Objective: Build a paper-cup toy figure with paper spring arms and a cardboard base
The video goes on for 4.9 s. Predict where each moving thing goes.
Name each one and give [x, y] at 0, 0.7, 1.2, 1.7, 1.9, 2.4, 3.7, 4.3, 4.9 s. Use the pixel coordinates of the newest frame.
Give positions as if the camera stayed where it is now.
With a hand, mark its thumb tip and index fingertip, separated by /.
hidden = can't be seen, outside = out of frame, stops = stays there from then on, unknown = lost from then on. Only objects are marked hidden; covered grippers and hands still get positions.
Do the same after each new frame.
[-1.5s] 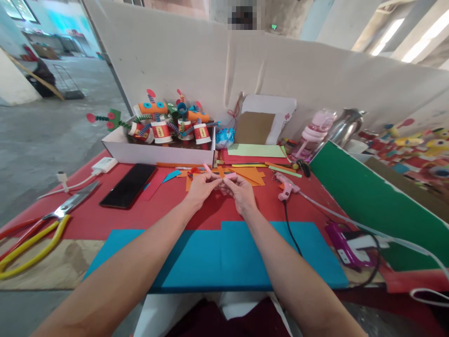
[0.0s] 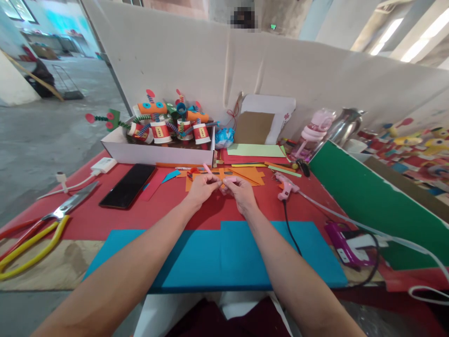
small pink paper strip: [226, 181] [226, 180] [225, 178] [242, 175] [244, 176] [236, 173] [228, 176] stops
left hand: [224, 182]/[221, 185] [224, 182]/[220, 186] [221, 176]/[221, 180] [231, 162]/[227, 168] [229, 158]/[226, 164] [227, 166]/[227, 164] [220, 171]/[222, 172] [226, 177]/[225, 179] [226, 176]/[223, 180]
right hand: [223, 179]/[224, 181] [223, 179]/[224, 183] [230, 175]/[230, 176] [241, 172]/[240, 173] [241, 172]/[240, 173] [239, 171]/[239, 173] [228, 174]/[228, 176] stops

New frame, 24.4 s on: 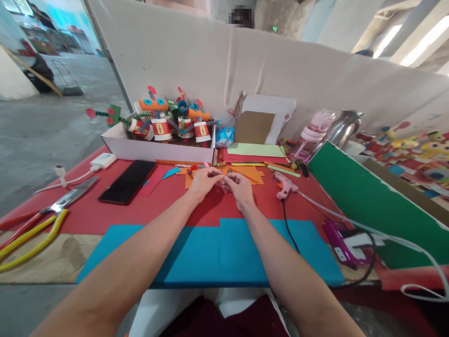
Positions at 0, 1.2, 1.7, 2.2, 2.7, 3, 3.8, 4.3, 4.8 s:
right hand: [222, 175]/[226, 176] [225, 176]/[226, 176] [227, 176]/[228, 176] [224, 175]/[226, 176] [221, 176]/[226, 178] [222, 175]/[227, 177] [226, 173]/[228, 178] [231, 169]/[231, 175] [283, 188]/[286, 195]

